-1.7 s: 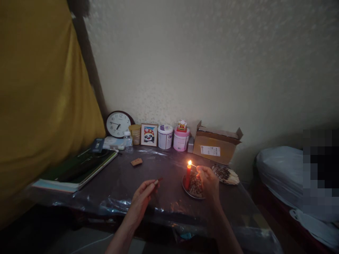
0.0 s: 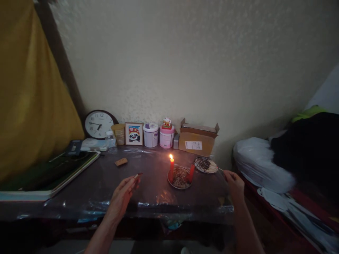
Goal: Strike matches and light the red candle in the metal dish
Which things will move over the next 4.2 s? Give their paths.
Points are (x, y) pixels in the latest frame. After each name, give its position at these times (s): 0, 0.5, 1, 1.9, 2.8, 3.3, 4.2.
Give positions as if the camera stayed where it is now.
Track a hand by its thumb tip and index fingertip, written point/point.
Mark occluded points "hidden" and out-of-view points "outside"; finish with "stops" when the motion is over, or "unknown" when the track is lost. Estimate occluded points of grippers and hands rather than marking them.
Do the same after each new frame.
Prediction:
brown matchbox: (138, 176) (143, 180) (146, 181) (152, 197) (153, 198) (154, 198) (156, 201)
left hand: (134, 180)/(136, 178) (141, 181)/(144, 179) (142, 182)/(146, 180) (153, 203)/(153, 195) (153, 204)/(154, 194) (155, 206)/(155, 195) (156, 207)/(157, 197)
right hand: (224, 171)/(224, 172) (219, 167)/(218, 168) (220, 164)/(219, 165) (157, 201)/(157, 199) (156, 204)/(156, 197) (158, 202)/(158, 199) (158, 207)/(159, 201)

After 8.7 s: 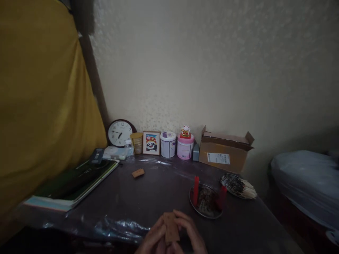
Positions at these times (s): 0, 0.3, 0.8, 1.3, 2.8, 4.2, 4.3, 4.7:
brown matchbox: hidden (172, 226) (174, 226) (174, 235) (175, 249) (175, 253) outside (175, 252)

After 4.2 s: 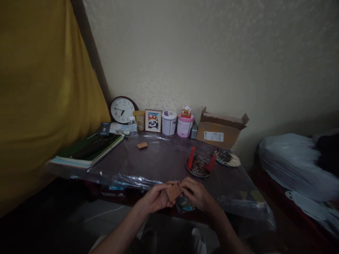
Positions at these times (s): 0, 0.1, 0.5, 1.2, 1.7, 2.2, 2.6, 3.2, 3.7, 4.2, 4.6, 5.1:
brown matchbox: (173, 193) (173, 193) (174, 192) (175, 189) (177, 189) (178, 189) (179, 189) (176, 185) (175, 185) (176, 187) stops
wooden match: hidden hidden (181, 186) (183, 177) (184, 179) (184, 179) (184, 179) (187, 175) hidden hidden hidden hidden
left hand: (171, 186)/(180, 183) (171, 186)/(180, 183) (171, 186)/(179, 180) (171, 185)/(179, 176) (172, 185)/(178, 174) (174, 187)/(178, 174) (174, 188)/(178, 174) (171, 186)/(175, 170) (170, 185)/(174, 169) (170, 187)/(176, 170) stops
right hand: (182, 188)/(180, 190) (182, 189)/(181, 192) (184, 185)/(183, 188) (188, 177)/(189, 180) (188, 179)/(188, 182) (187, 180)/(186, 181) (187, 180)/(185, 182) (192, 175)/(191, 174) (182, 189)/(181, 176) (180, 196)/(181, 175) (180, 200)/(181, 175) (180, 201)/(181, 176)

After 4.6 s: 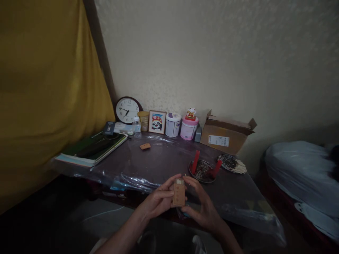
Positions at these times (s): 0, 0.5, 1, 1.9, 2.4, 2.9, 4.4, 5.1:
brown matchbox: (180, 193) (179, 194) (181, 185) (178, 194) (173, 207) (177, 223) (177, 224) (176, 220)
wooden match: hidden hidden hidden (196, 178) (202, 195) (193, 214) (185, 230) (184, 222)
left hand: (174, 193)/(180, 175) (174, 193)/(180, 176) (176, 188)/(179, 173) (172, 196)/(175, 190) (166, 215)/(170, 204) (172, 233)/(175, 219) (174, 239)/(174, 215) (173, 232)/(173, 214)
right hand: (183, 207)/(185, 181) (183, 208)/(185, 181) (185, 195)/(188, 177) (202, 180)/(198, 177) (205, 197)/(202, 194) (200, 219)/(195, 212) (192, 237)/(186, 229) (191, 234)/(186, 225)

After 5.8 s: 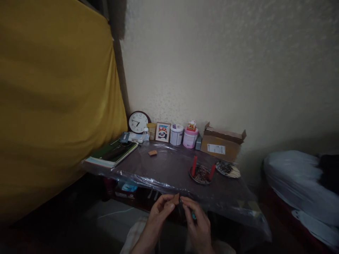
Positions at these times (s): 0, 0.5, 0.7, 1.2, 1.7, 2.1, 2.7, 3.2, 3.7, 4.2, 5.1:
brown matchbox: (176, 200) (176, 199) (176, 198) (178, 195) (178, 194) (178, 195) (177, 196) (176, 194) (176, 195) (171, 196) (168, 198)
wooden match: (181, 202) (181, 201) (181, 200) (182, 194) (184, 190) (185, 191) (182, 194) (190, 194) (191, 188) (195, 185) (201, 181)
left hand: (172, 204)/(174, 199) (172, 204)/(174, 198) (172, 203)/(173, 198) (173, 199)/(175, 197) (173, 197)/(175, 194) (174, 199)/(176, 193) (174, 200)/(174, 195) (173, 198)/(173, 195) (172, 199)/(174, 196) (167, 200)/(167, 196) (165, 199)/(167, 197)
right hand: (187, 209)/(183, 203) (186, 208)/(183, 202) (187, 207)/(183, 202) (188, 203)/(184, 198) (191, 197)/(187, 195) (191, 196)/(190, 195) (188, 201)/(184, 199) (193, 202)/(187, 199) (197, 192)/(196, 191) (201, 188)/(201, 188) (207, 184)/(206, 184)

